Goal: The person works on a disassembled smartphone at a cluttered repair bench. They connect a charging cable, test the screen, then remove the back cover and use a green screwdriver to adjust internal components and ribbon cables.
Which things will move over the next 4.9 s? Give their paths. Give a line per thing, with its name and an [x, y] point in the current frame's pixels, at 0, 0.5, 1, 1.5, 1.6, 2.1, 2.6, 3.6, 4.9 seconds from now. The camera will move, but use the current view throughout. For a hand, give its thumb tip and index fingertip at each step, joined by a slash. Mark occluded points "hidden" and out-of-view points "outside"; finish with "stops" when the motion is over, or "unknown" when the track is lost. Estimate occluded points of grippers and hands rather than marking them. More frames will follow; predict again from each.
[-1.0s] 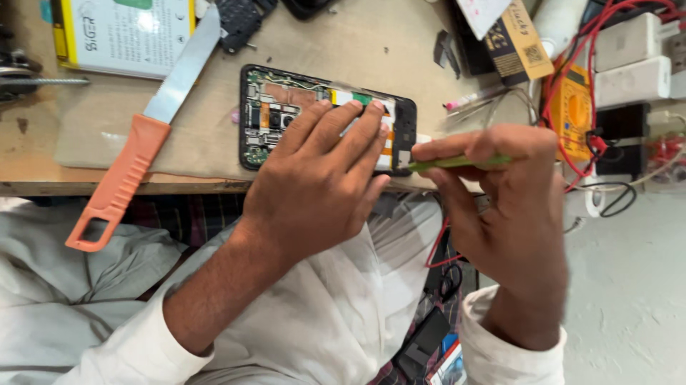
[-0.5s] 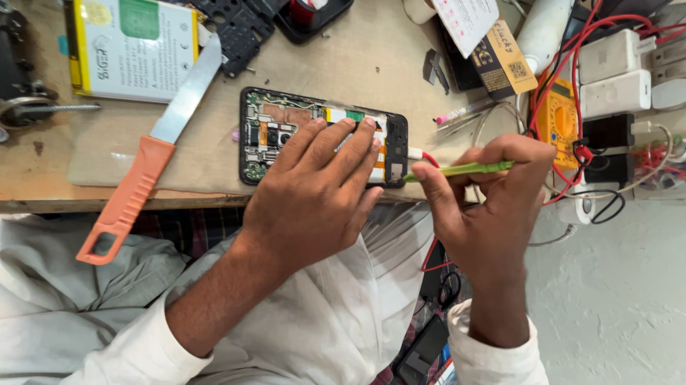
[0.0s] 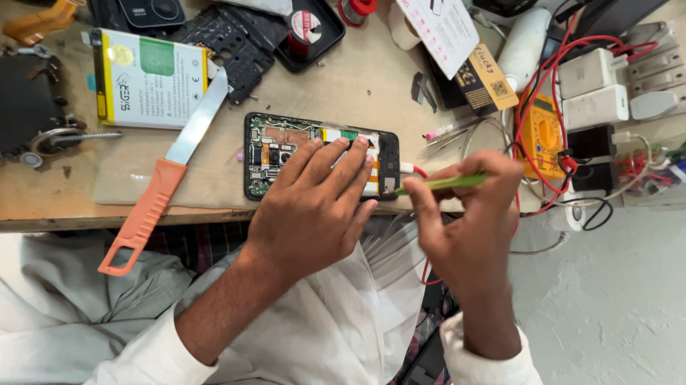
green screwdriver: [444, 183] [412, 100] [397, 85] [442, 201] [442, 201] [443, 199] [514, 181] [476, 185] [479, 187]
right hand: [416, 183]/[462, 165] [379, 99]/[386, 96] [376, 93]/[385, 97] [412, 197]/[416, 197] [411, 195]/[415, 195] [410, 196]/[413, 193] [532, 164]/[538, 164] [457, 187]/[519, 159] [447, 188]/[523, 170]

